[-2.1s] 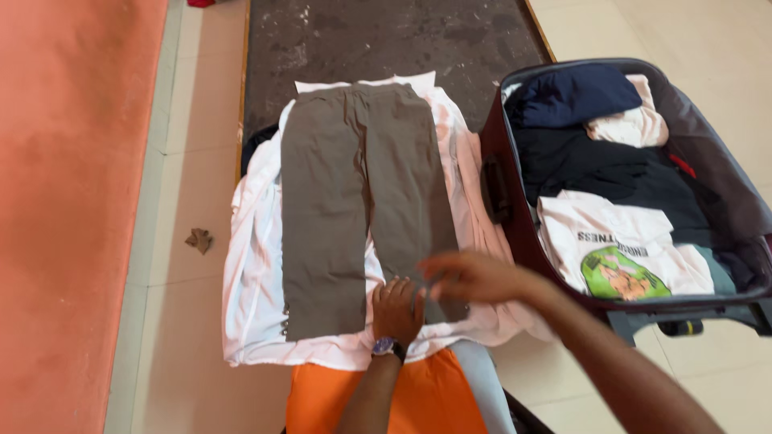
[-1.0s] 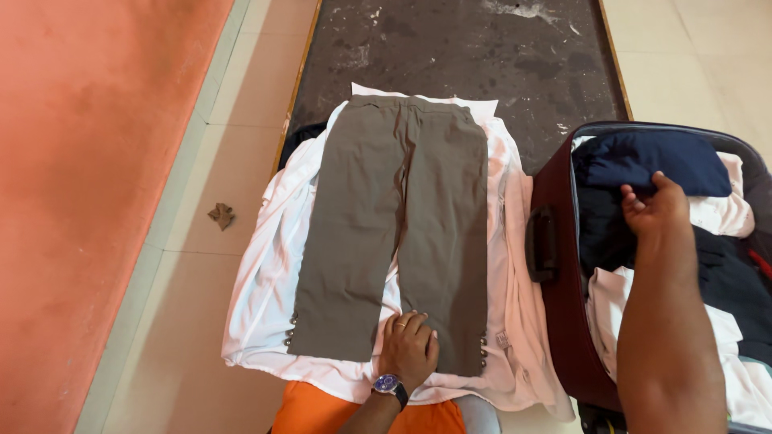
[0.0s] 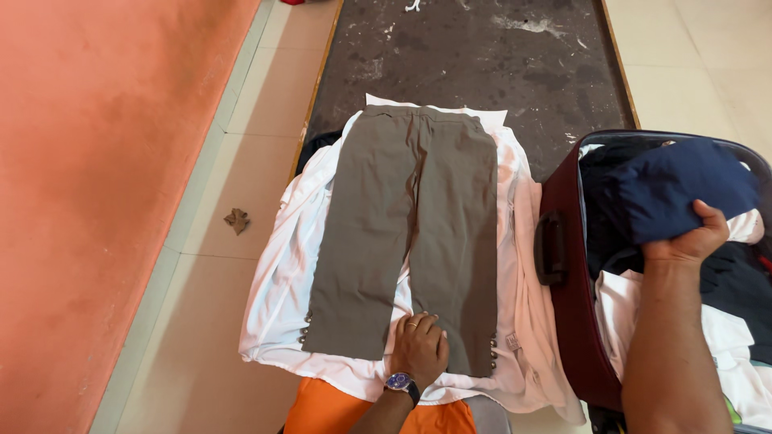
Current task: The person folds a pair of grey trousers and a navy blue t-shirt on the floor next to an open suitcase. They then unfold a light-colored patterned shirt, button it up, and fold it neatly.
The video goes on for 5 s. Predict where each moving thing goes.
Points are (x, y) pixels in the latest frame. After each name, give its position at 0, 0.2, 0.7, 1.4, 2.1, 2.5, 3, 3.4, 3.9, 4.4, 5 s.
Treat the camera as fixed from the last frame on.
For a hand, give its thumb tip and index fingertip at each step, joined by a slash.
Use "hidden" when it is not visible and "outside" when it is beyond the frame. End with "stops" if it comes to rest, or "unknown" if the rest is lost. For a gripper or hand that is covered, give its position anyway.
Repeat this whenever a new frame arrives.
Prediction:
navy blue Michigan t-shirt: (682, 189) (668, 179) (512, 185) (450, 163) (416, 223) (416, 223) (419, 222) (418, 222) (413, 222) (411, 225) (409, 246)
right hand: (700, 204)/(689, 165) (693, 196)/(687, 155) (537, 186)/(525, 173) (455, 212)/(455, 169) (398, 257)/(406, 217) (395, 258)/(405, 218) (413, 237)/(406, 211) (414, 239)/(422, 205) (412, 239)/(420, 215) (413, 258)/(399, 240) (420, 298)/(405, 272)

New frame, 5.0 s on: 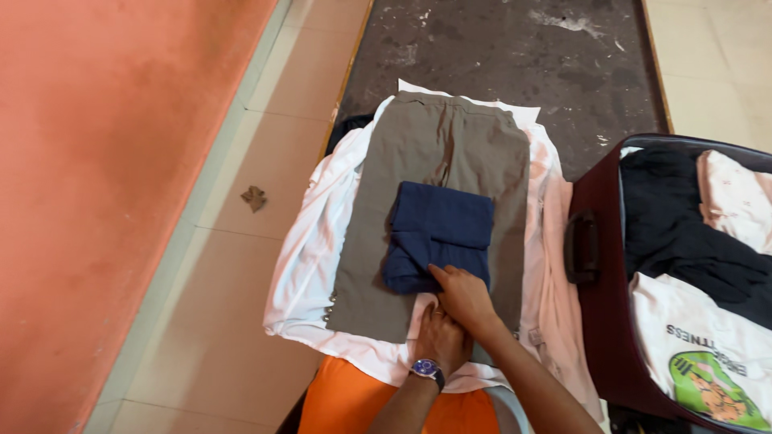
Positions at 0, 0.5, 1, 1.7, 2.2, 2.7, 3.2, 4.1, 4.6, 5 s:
navy blue Michigan t-shirt: (439, 237) (442, 253) (442, 257) (442, 257) (443, 262) (448, 258) (448, 237) stops
left hand: (470, 330)/(465, 316) (467, 333)/(461, 323) (470, 335)/(465, 328) (449, 317)/(444, 305) (436, 281)/(425, 282) (439, 257)/(452, 229) (460, 213)/(449, 178) (473, 227)/(466, 196) (417, 318)/(417, 292) (410, 313)/(401, 306)
right hand: (440, 291)/(427, 263) (441, 309)/(425, 295) (450, 326)/(450, 298) (457, 322)/(458, 313) (452, 324)/(457, 316) (456, 324)/(459, 315) (459, 324)/(460, 315) (458, 328)/(460, 318) (458, 326)/(459, 317) (490, 319)/(527, 302)

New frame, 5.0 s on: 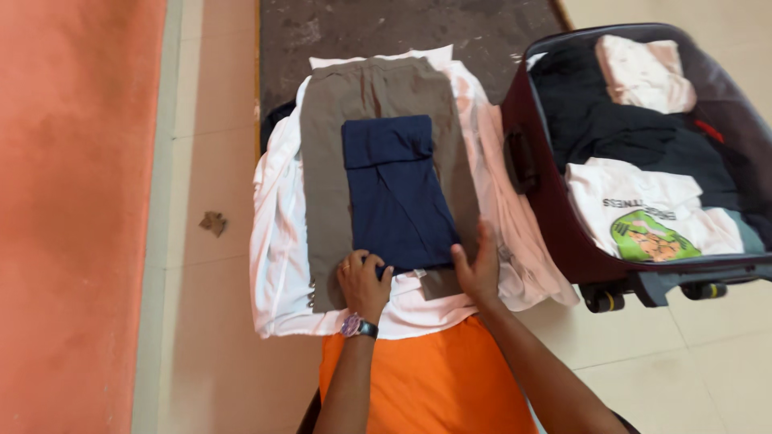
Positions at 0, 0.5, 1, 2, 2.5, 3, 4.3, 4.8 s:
navy blue Michigan t-shirt: (397, 194) (398, 195) (398, 191) (408, 194) (404, 175) (400, 179) (409, 188) (415, 186)
left hand: (390, 269)/(379, 267) (374, 255)/(358, 246) (370, 258)/(364, 247) (380, 119)/(381, 119) (399, 164)/(384, 154) (379, 257)/(360, 244) (386, 127)/(388, 139) (385, 110)/(383, 121)
right hand: (459, 249)/(486, 223) (442, 270)/(442, 249) (445, 270)/(439, 252) (453, 265)/(446, 256) (454, 267)/(447, 257) (457, 264)/(450, 256) (447, 266)/(457, 267) (449, 269)/(459, 268)

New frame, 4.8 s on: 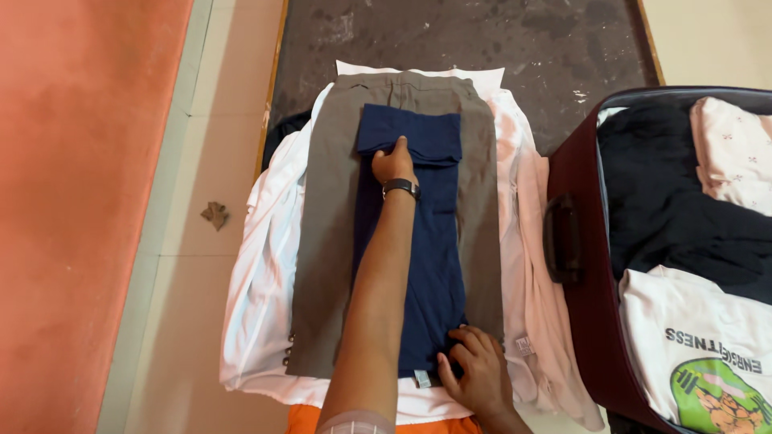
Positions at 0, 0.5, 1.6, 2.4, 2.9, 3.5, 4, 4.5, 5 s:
navy blue Michigan t-shirt: (420, 239) (419, 217) (402, 220) (396, 222) (419, 230) (411, 222) (413, 223) (433, 221) (442, 223)
left hand: (402, 137)/(399, 147) (418, 62)/(414, 53) (365, 313)/(355, 302) (392, 308)/(386, 294) (402, 316)/(400, 294) (465, 243)/(454, 232) (462, 128)/(459, 121) (544, 131)/(544, 112) (427, 329)/(399, 288)
right hand: (442, 357)/(453, 358) (445, 357)/(456, 360) (440, 350)/(452, 357) (432, 322)/(434, 327) (503, 321)/(502, 313) (477, 335)/(483, 322) (484, 347)/(485, 331) (512, 347)/(528, 335) (525, 330)/(547, 319)

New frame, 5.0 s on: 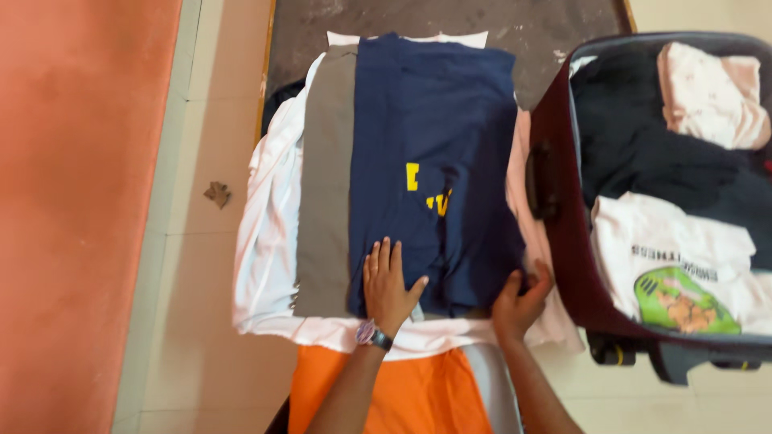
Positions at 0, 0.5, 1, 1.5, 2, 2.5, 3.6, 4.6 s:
navy blue Michigan t-shirt: (434, 178) (429, 182) (435, 177) (401, 175) stops
left hand: (424, 277)/(397, 240) (423, 259)/(418, 246) (375, 241)/(381, 238) (280, 274)/(274, 271) (289, 262)/(253, 271) (293, 260)/(270, 256) (332, 268)/(315, 256) (327, 258)/(325, 236)
right hand: (515, 273)/(535, 263) (484, 299)/(490, 290) (386, 259)/(398, 241) (373, 275)/(383, 253) (378, 300)/(387, 274) (392, 314)/(403, 296) (396, 312)/(401, 298) (397, 308)/(396, 288)

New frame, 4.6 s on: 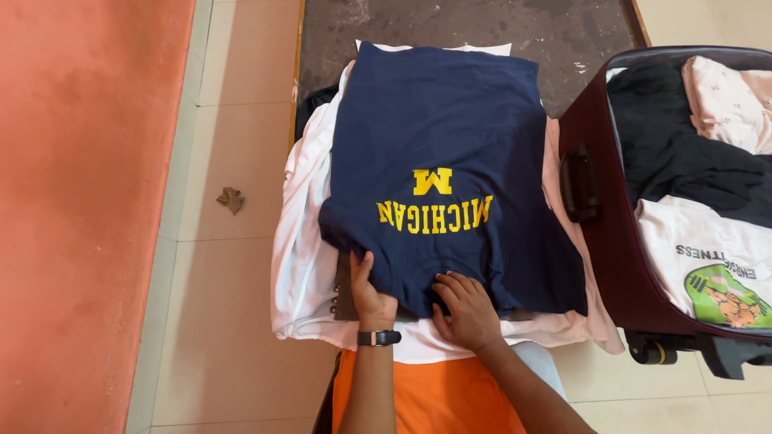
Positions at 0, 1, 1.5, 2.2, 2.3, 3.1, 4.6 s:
navy blue Michigan t-shirt: (440, 178) (468, 172) (438, 243) outside outside (582, 331) (453, 165)
left hand: (370, 255)/(363, 234) (450, 282)/(433, 233) (456, 289)/(437, 244) outside outside (183, 263)/(171, 244) (383, 232)/(393, 228)
right hand: (437, 305)/(436, 285) (496, 227)/(488, 210) (488, 351)/(485, 329) (556, 412)/(551, 390) (552, 410)/(548, 392) outside (494, 244)/(503, 245)

